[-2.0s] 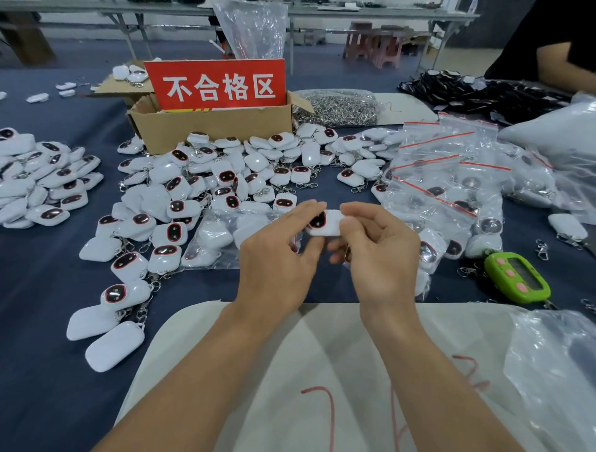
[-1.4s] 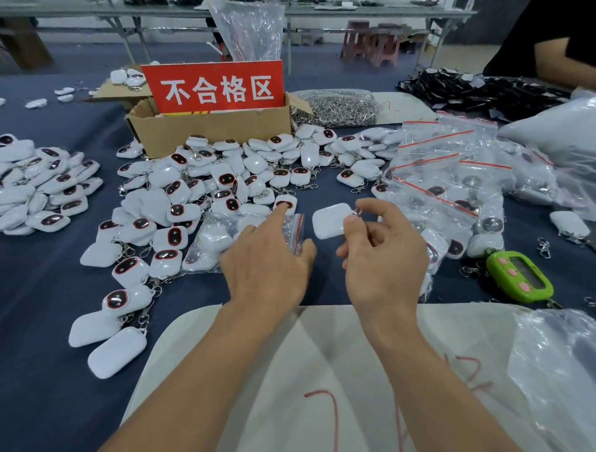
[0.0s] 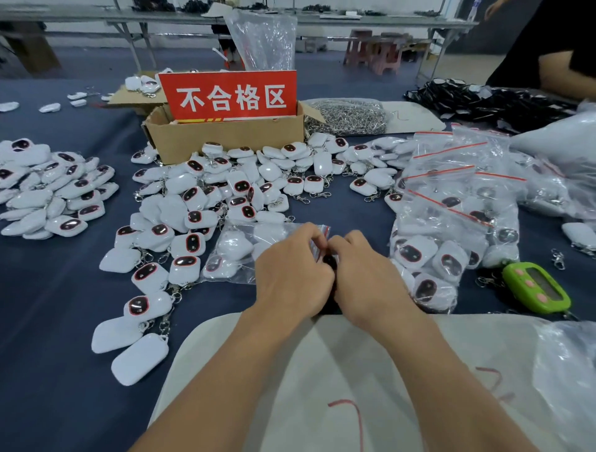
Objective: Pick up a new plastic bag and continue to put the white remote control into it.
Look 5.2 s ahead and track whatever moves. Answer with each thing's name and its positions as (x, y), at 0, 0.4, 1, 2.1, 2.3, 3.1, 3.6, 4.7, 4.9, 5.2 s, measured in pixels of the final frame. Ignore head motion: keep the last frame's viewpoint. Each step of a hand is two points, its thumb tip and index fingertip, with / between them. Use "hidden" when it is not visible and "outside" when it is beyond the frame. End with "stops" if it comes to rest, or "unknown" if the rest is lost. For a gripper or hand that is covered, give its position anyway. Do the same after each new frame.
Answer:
clear zip bag with red seal: (247, 252) (247, 253) (245, 254) (245, 254) (245, 254) (245, 254) (242, 254) (293, 260) (238, 261) (238, 261)
white keychain remote: hidden (349, 246) (343, 241) (339, 237) (342, 238) (341, 234) (336, 234) hidden hidden hidden
left hand: (321, 254)/(321, 246) (323, 236)/(329, 242) (330, 227)/(341, 223) (335, 228)/(340, 226) (337, 229)/(345, 224) (346, 237)/(347, 204) (314, 218)/(315, 243) (256, 212)/(273, 197) (211, 215)/(222, 196) (237, 220)/(256, 209)
right hand: (336, 267)/(325, 257) (337, 250)/(338, 249) (353, 238)/(336, 235) (337, 251)/(330, 237) (341, 250)/(333, 239) (353, 231)/(350, 219) (344, 242)/(349, 260) (336, 262)/(333, 263) (355, 236)/(347, 228) (306, 211)/(275, 184)

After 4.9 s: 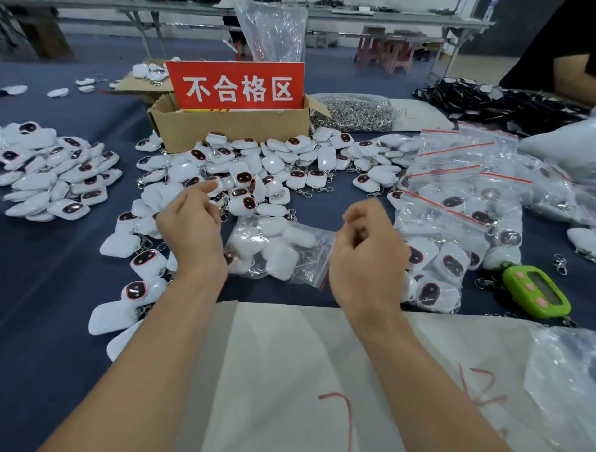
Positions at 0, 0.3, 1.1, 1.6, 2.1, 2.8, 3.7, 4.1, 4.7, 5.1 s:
white keychain remote: hidden hidden hidden (335, 222) (338, 240) (334, 238) (328, 242) (333, 234) (344, 228) (346, 223)
white keychain remote: hidden hidden (327, 211) (341, 207) stops
left hand: (209, 204)/(221, 185) (235, 210)/(254, 200) (244, 233)/(253, 216) (332, 211)/(337, 204) (329, 229)/(354, 219) (332, 240)/(348, 223) (318, 225)/(337, 216) (317, 216)/(340, 210) (333, 230)/(339, 213) (345, 222)/(351, 215)
right hand: (352, 230)/(344, 222) (305, 204)/(275, 175) (344, 213)/(333, 198) (342, 242)/(337, 225) (346, 233)/(332, 238) (346, 234)/(329, 234) (331, 257)/(322, 225) (336, 243)/(329, 221) (353, 230)/(350, 218) (371, 211)/(353, 222)

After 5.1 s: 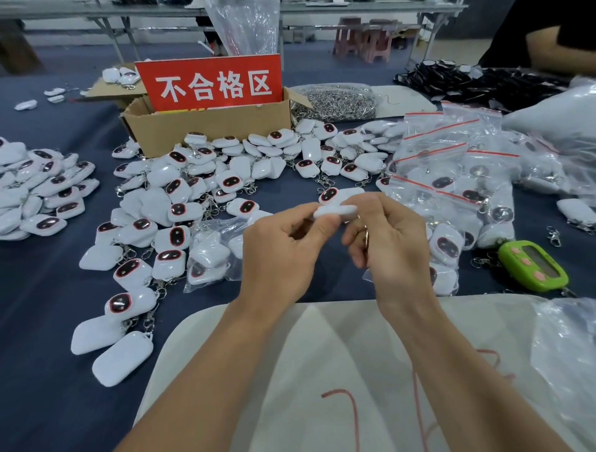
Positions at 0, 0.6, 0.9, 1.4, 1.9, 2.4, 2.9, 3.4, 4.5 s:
clear zip bag with red seal: (221, 252) (215, 251) (208, 247) (219, 251) stops
white keychain remote: (335, 212) (317, 229) hidden hidden hidden hidden hidden hidden hidden
white keychain remote: (351, 212) (351, 212) (351, 212) (342, 218) (333, 206) (326, 223) (329, 229) (327, 224) (331, 216)
left hand: (333, 211)/(339, 204) (296, 217)/(287, 174) (289, 228)/(303, 170) (265, 210)/(280, 187) (232, 201)/(241, 179) (311, 217)/(323, 204) (320, 222)/(327, 214) (320, 218)/(324, 211) (322, 224)/(329, 204)
right hand: (359, 198)/(342, 211) (321, 221)/(331, 243) (299, 241)/(293, 253) (349, 201)/(338, 199) (346, 217)/(324, 195) (330, 225)/(319, 215) (333, 232)/(319, 221) (328, 241)/(319, 216) (338, 218)/(336, 207)

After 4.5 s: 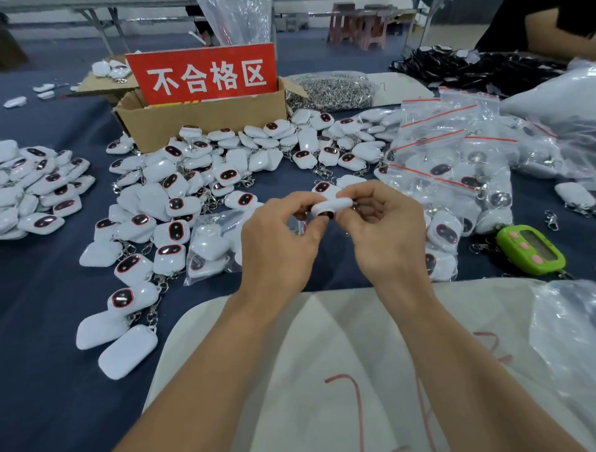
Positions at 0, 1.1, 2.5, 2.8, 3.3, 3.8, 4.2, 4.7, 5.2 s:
clear zip bag with red seal: (222, 245) (216, 246) (238, 243) (222, 248) stops
white keychain remote: (332, 207) (303, 206) hidden hidden hidden hidden hidden hidden hidden
white keychain remote: (325, 190) (325, 190) (329, 222) (323, 205) (332, 221) (325, 222) (326, 221) (341, 213) (332, 208)
left hand: (322, 215)/(328, 194) (292, 207)/(301, 169) (320, 231)/(314, 242) (307, 195)/(326, 191) (316, 205)/(333, 201) (317, 212)/(327, 208) (321, 208)/(328, 210) (330, 218)/(328, 200) (324, 221)/(326, 168)
right hand: (338, 209)/(336, 197) (316, 208)/(312, 227) (352, 221)/(335, 210) (334, 227)/(335, 204) (334, 218)/(316, 217) (330, 218)/(310, 217) (321, 235)/(311, 222) (354, 217)/(347, 204) (341, 214)/(338, 206)

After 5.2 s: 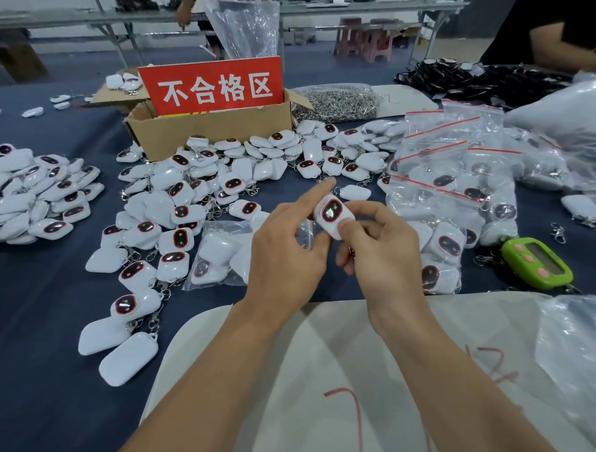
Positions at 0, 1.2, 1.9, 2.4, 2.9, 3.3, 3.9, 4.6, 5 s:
clear zip bag with red seal: (228, 254) (218, 252) (235, 245) (232, 247) (228, 250) stops
white keychain remote: (355, 193) (355, 193) hidden hidden (347, 237) (347, 230) (332, 247) (329, 246) (335, 241)
left hand: (326, 229)/(329, 177) (287, 217)/(291, 163) (306, 236)/(313, 236) (310, 240)/(312, 243) (317, 239)/(332, 225) (331, 238)/(329, 209) (323, 220)/(332, 213) (324, 225)/(335, 237) (331, 234)/(345, 229)
right hand: (343, 222)/(340, 214) (287, 243)/(281, 259) (331, 198)/(327, 183) (326, 226)/(317, 220) (347, 230)/(345, 208) (353, 218)/(359, 220) (335, 233)/(321, 243) (333, 244)/(317, 246) (335, 251)/(325, 243)

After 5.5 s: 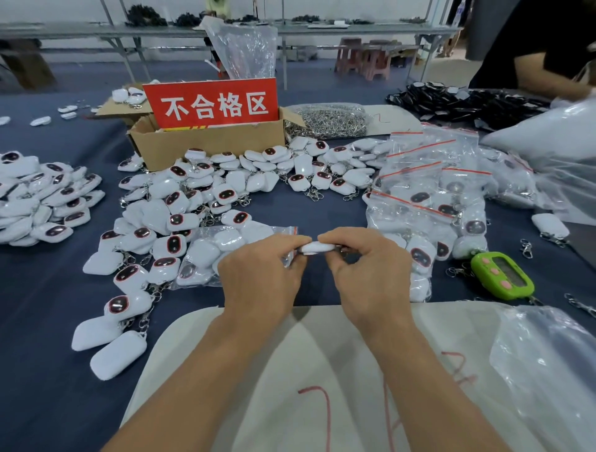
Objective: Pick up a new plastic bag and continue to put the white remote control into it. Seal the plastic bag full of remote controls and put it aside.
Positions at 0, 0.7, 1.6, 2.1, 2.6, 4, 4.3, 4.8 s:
clear zip bag with red seal: (219, 253) (219, 253) (238, 258) (248, 258) (323, 216) (303, 247) stops
left hand: (305, 247)/(309, 235) (314, 235)/(321, 235) (295, 233)/(305, 195) (328, 252)/(318, 200) (309, 235)/(312, 229) (268, 212)/(274, 207) (274, 211)/(272, 200) (274, 216)/(274, 217)
right hand: (330, 249)/(319, 236) (329, 242)/(325, 248) (315, 242)/(298, 247) (336, 232)/(323, 241) (333, 170)/(326, 175) (328, 233)/(324, 220) (341, 218)/(334, 222) (345, 221)/(335, 232)

